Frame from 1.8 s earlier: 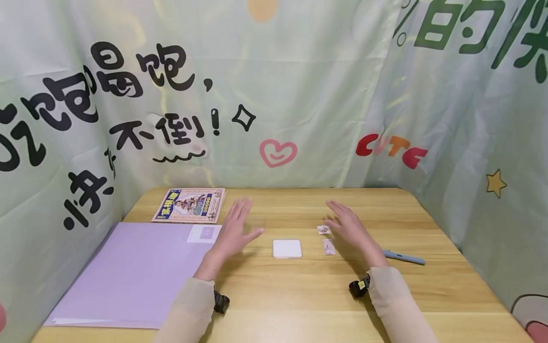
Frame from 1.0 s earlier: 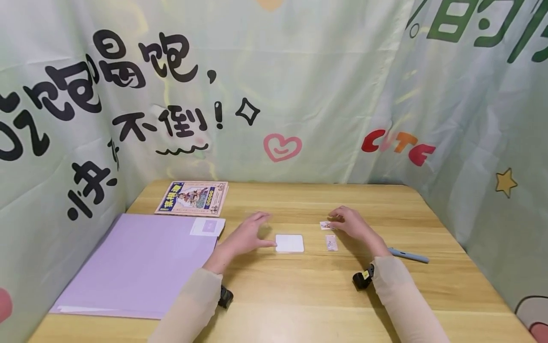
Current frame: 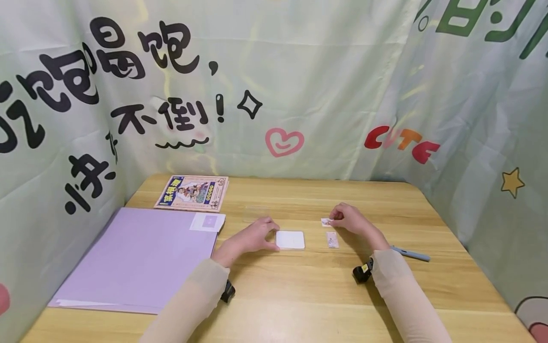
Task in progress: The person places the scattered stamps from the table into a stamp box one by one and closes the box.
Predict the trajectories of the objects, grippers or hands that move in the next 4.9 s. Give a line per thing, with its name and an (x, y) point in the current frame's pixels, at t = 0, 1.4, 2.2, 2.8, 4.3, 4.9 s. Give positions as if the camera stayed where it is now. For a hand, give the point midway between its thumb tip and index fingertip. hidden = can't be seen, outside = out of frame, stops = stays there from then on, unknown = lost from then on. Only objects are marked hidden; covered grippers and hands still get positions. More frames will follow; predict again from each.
white stamp with orange picture: (327, 223) (328, 222) (328, 221) (324, 222) (295, 230) (287, 235)
right hand: (336, 222) (337, 221) (336, 221) (332, 221) (304, 229) (295, 234)

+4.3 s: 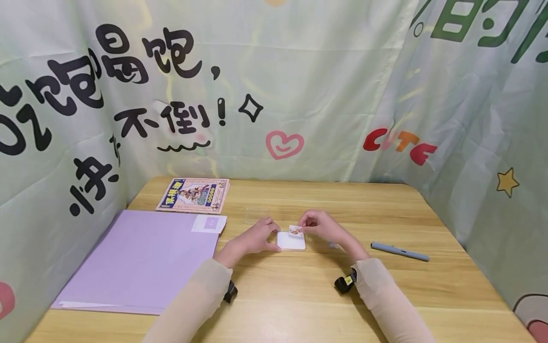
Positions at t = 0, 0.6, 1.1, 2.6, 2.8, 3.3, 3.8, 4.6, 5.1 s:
white stamp with orange picture: (295, 231) (288, 236) stops
right hand: (304, 230) (296, 234) (294, 236) (293, 237) (293, 237) (294, 237) (300, 235) (319, 235) (334, 235)

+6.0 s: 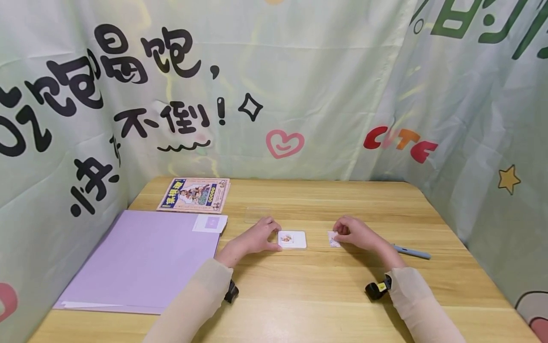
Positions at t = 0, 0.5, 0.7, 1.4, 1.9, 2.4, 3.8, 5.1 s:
pale pink stamp: (334, 239) (334, 239) (334, 239) (334, 239) (332, 238) (328, 235) (300, 236) (298, 237)
right hand: (340, 236) (340, 236) (340, 236) (341, 234) (340, 232) (337, 230) (309, 231) (307, 232)

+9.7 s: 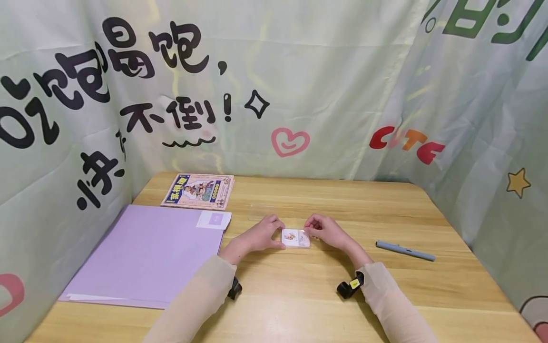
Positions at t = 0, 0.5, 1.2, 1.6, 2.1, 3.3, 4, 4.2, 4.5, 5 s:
clear plastic box lid: (261, 212) (261, 212) (261, 212) (261, 212) (264, 212) (268, 214) (288, 223) (292, 226) (296, 231) (297, 236)
left hand: (290, 239) (290, 240) (269, 216) (262, 212) (259, 212) (266, 215) (283, 224) (287, 228) (293, 232) (295, 238)
right hand: (310, 231) (310, 227) (293, 215) (281, 213) (274, 215) (279, 217) (299, 226) (303, 230) (308, 233) (311, 238)

